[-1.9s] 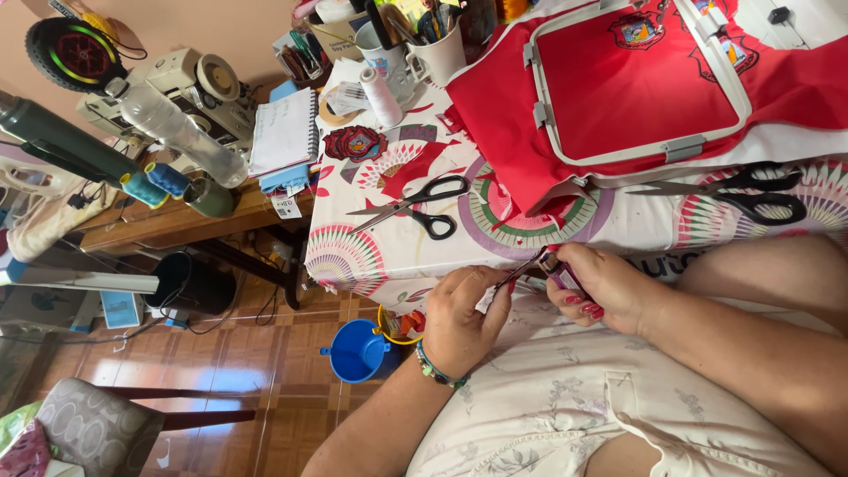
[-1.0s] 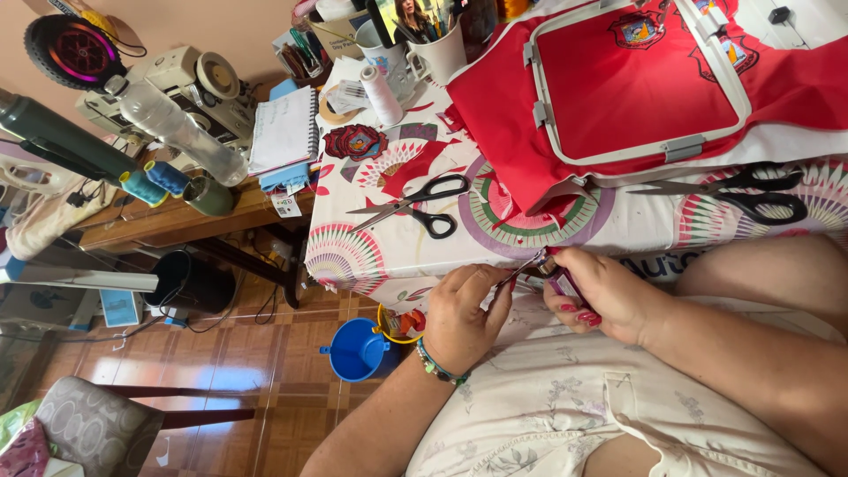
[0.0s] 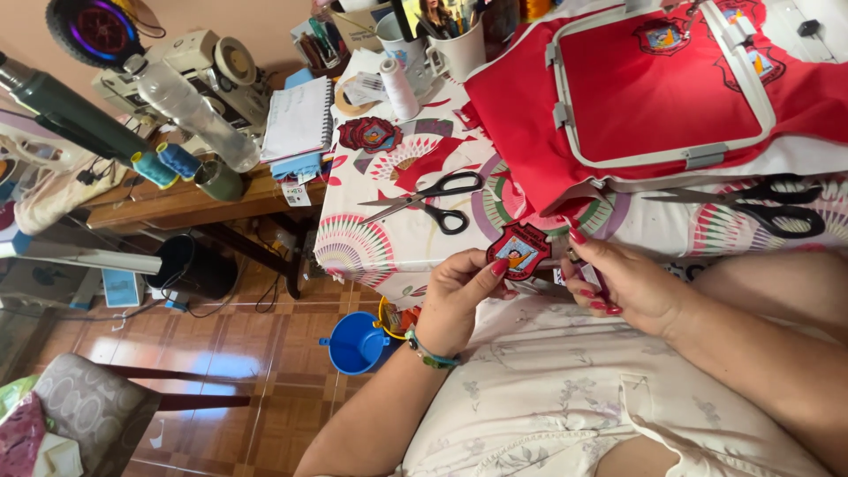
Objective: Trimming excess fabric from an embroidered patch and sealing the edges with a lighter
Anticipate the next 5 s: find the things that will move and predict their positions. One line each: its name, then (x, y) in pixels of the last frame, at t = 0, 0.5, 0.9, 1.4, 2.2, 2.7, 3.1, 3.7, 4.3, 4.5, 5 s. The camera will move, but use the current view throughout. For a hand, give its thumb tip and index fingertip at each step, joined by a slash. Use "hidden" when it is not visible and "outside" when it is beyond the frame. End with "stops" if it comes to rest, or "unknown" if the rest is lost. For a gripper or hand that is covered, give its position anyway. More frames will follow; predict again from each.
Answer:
red embroidered shield patch: (518, 250) (531, 251) (536, 246) (513, 239) (521, 247) (524, 247) (526, 247) (530, 263) (533, 262) (526, 260) (524, 267)
purple lighter: (584, 270) (598, 250) (589, 254) (569, 278) (570, 283) (566, 280) (563, 279) (564, 278) (564, 279) (566, 275) (572, 270)
left hand: (504, 262)/(506, 265) (506, 264)/(514, 262) (524, 268)/(527, 273) (502, 253)/(503, 261) (506, 261)/(500, 273) (509, 261)/(503, 272) (511, 262)/(505, 272) (519, 280)/(510, 279) stops
right hand: (573, 232)/(564, 273) (559, 263)/(573, 260) (552, 265)/(567, 271) (560, 249)/(562, 286) (559, 256)/(556, 290) (561, 260)/(550, 268) (558, 259)/(540, 267) (559, 261)/(544, 268) (557, 255)/(545, 267) (560, 256)/(548, 264) (569, 248)/(553, 248)

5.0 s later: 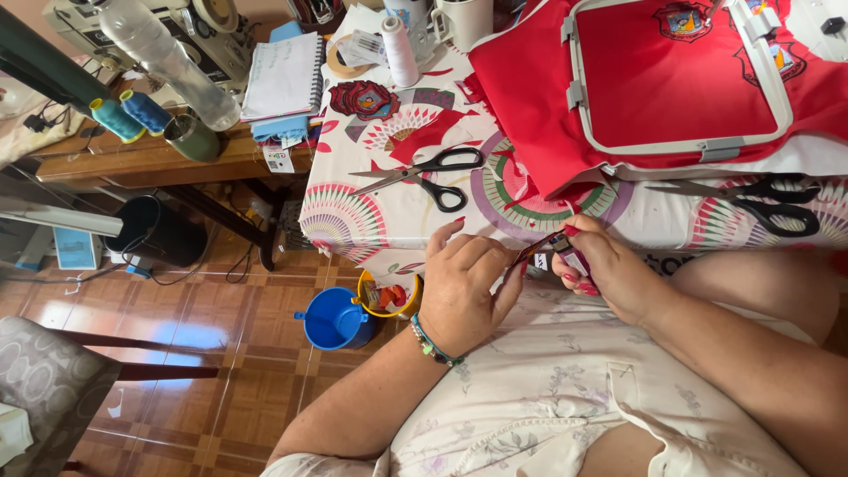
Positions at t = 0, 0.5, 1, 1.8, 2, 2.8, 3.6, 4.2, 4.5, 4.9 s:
red embroidered shield patch: (531, 250) (532, 250) (524, 234) (527, 237) (527, 235) (549, 223) outside outside outside outside
purple lighter: (571, 257) (574, 256) (571, 258) (568, 262) (567, 263) (599, 244) outside outside (821, 338) (843, 334)
left hand: (520, 263)/(512, 260) (519, 265)/(510, 264) (510, 249)/(499, 254) (515, 251)/(501, 260) (515, 251)/(499, 259) (535, 241)/(532, 250) (824, 296)/(817, 290) (835, 295)/(828, 289) (826, 286)/(817, 281) (838, 291)/(823, 285)
right hand: (570, 235)/(553, 233) (571, 232)/(558, 237) (568, 234)/(553, 238) (564, 238)/(548, 241) (565, 239)/(551, 241) (580, 252)/(572, 243) outside/(840, 331) outside/(832, 342) (836, 313)/(809, 328) outside/(821, 344)

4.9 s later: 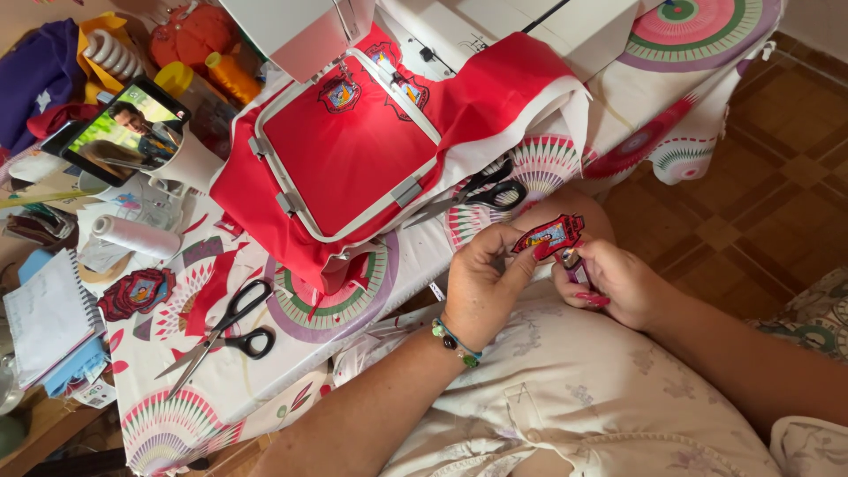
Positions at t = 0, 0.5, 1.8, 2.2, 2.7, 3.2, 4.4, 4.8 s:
red embroidered shield patch: (550, 237) (546, 239) (502, 246) (499, 242) (500, 241) (502, 242) (504, 249) (515, 249)
purple lighter: (576, 269) (579, 267) (567, 258) (555, 268) (537, 282) (542, 278) (547, 275) (566, 234)
left hand: (543, 248)/(534, 248) (537, 251)/(528, 251) (502, 247)/(502, 235) (496, 248)/(495, 208) (496, 249)/(488, 192) (496, 253)/(487, 197) (494, 260)/(482, 200) (508, 264)/(495, 215)
right hand: (569, 236)/(571, 284) (574, 236)/(564, 264) (563, 227)/(546, 252) (547, 242)/(532, 250) (528, 259)/(515, 261) (532, 254)/(519, 259) (534, 243)/(523, 253) (531, 243)/(538, 242)

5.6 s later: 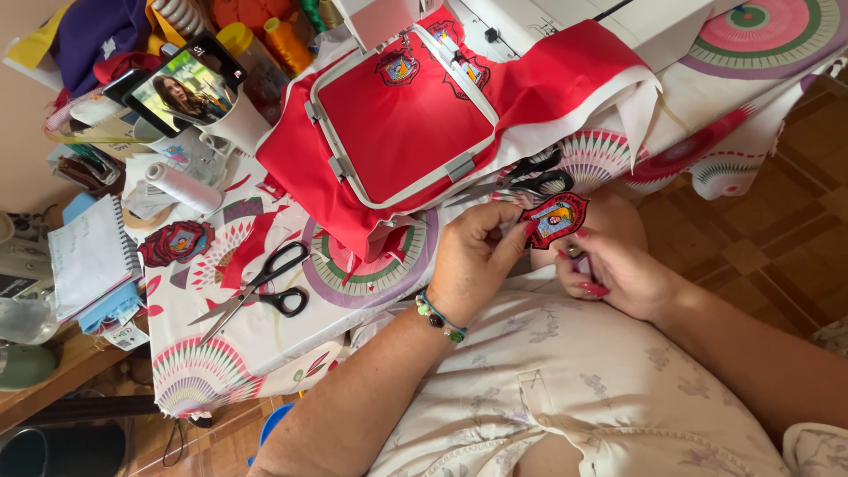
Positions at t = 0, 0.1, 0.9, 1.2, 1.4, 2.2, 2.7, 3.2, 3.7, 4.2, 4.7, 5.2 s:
red embroidered shield patch: (554, 220) (554, 221) (560, 226) (559, 226) (558, 228) (543, 234) (535, 240) (528, 245) (522, 251) (513, 255) (515, 229) (519, 227)
purple lighter: (582, 262) (583, 261) (565, 271) (567, 268) (569, 269) (571, 269) (568, 271) (563, 273) (563, 273) (573, 255) (567, 265) (549, 277)
left hand: (533, 225)/(530, 222) (533, 226)/(530, 222) (534, 231)/(531, 224) (535, 231)/(531, 224) (534, 232)/(531, 226) (521, 237)/(519, 231) (511, 238)/(512, 229) (508, 235)/(510, 228) (504, 242)/(505, 233) (495, 245)/(495, 240) (513, 231)/(508, 225) (517, 229)/(509, 215)
right hand: (575, 232)/(558, 258) (574, 233)/(561, 259) (560, 242)/(545, 264) (564, 241)/(544, 258) (568, 242)/(547, 253) (570, 241)/(546, 242) (562, 244)/(544, 249) (561, 246)/(548, 252) (559, 245)/(546, 253) (574, 224)/(552, 236) (555, 235)/(555, 251) (543, 255)/(525, 261)

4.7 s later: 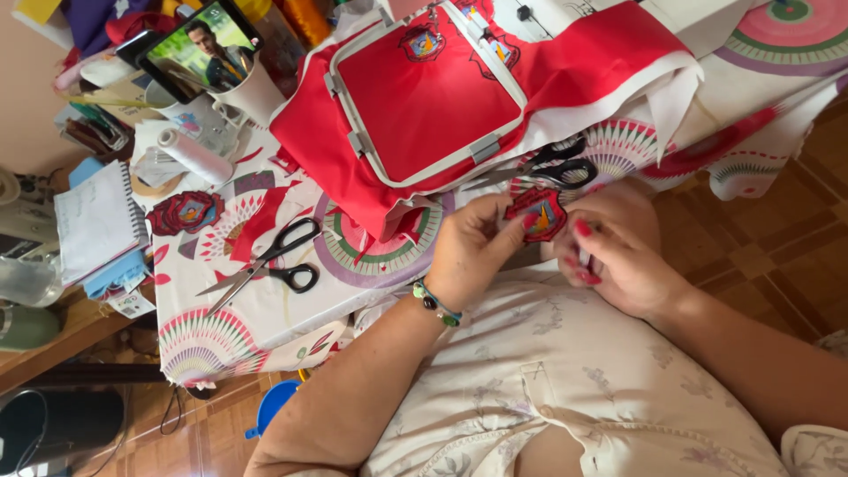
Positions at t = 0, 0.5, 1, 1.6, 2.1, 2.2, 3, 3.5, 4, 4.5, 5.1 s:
red embroidered shield patch: (537, 216) (541, 214) (550, 218) (544, 221) (534, 227) (533, 229) (526, 241) (523, 247) (523, 249) (518, 230) (523, 211)
purple lighter: (586, 256) (564, 267) (559, 268) (561, 267) (560, 267) (559, 267) (558, 271) (557, 272) (560, 270) (575, 248) (584, 231)
left hand: (534, 218)/(530, 211) (539, 216)/(531, 201) (543, 219)/(539, 204) (533, 220)/(529, 202) (526, 224)/(525, 202) (527, 224)/(526, 201) (524, 238)/(525, 211) (521, 242)/(523, 215) (524, 246)/(528, 218) (498, 235)/(499, 219) (507, 223)/(508, 223)
right hand: (576, 224)/(573, 241) (559, 244)/(541, 250) (555, 240)/(540, 252) (555, 240)/(539, 252) (553, 241)/(534, 245) (553, 241)/(529, 245) (550, 242)/(537, 251) (550, 240)/(542, 252) (556, 236)/(543, 248) (581, 204)/(555, 228) (561, 230)/(553, 224)

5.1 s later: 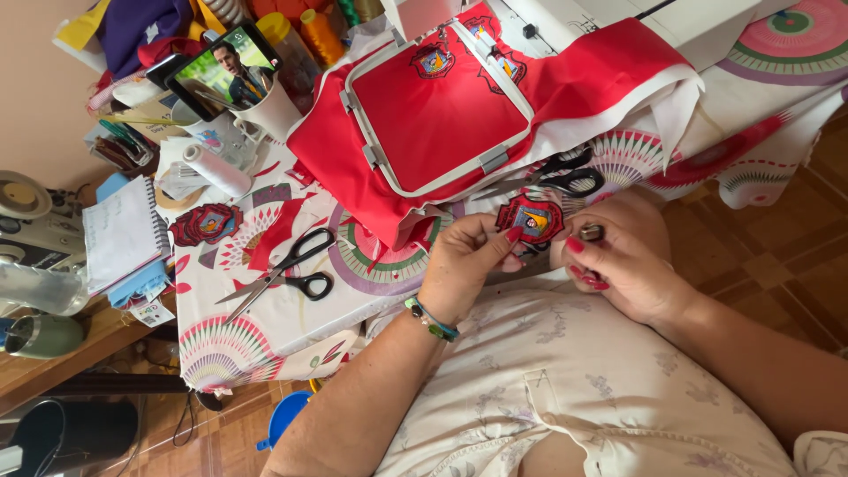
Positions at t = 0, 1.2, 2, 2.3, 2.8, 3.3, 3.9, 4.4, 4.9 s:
red embroidered shield patch: (531, 220) (543, 227) (540, 225) (549, 227) (547, 219) (554, 231) (553, 226) (549, 233) (541, 246)
purple lighter: (591, 240) (587, 260) (578, 265) (573, 270) (576, 267) (562, 267) (562, 266) (589, 246) (601, 242)
left hand: (516, 232)/(516, 232) (524, 245)/(518, 241) (520, 239)/(520, 240) (525, 242)/(525, 234) (525, 236)/(525, 228) (534, 244)/(533, 234) (533, 248)/(536, 240) (523, 247)/(526, 245) (550, 257)/(543, 251)
right hand: (569, 238)/(561, 233) (591, 212)/(558, 244) (573, 219)/(551, 252) (559, 235)/(544, 259) (558, 236)/(546, 255) (557, 239)/(544, 251) (556, 237)/(546, 257) (593, 206)/(572, 227) (562, 244)/(571, 254)

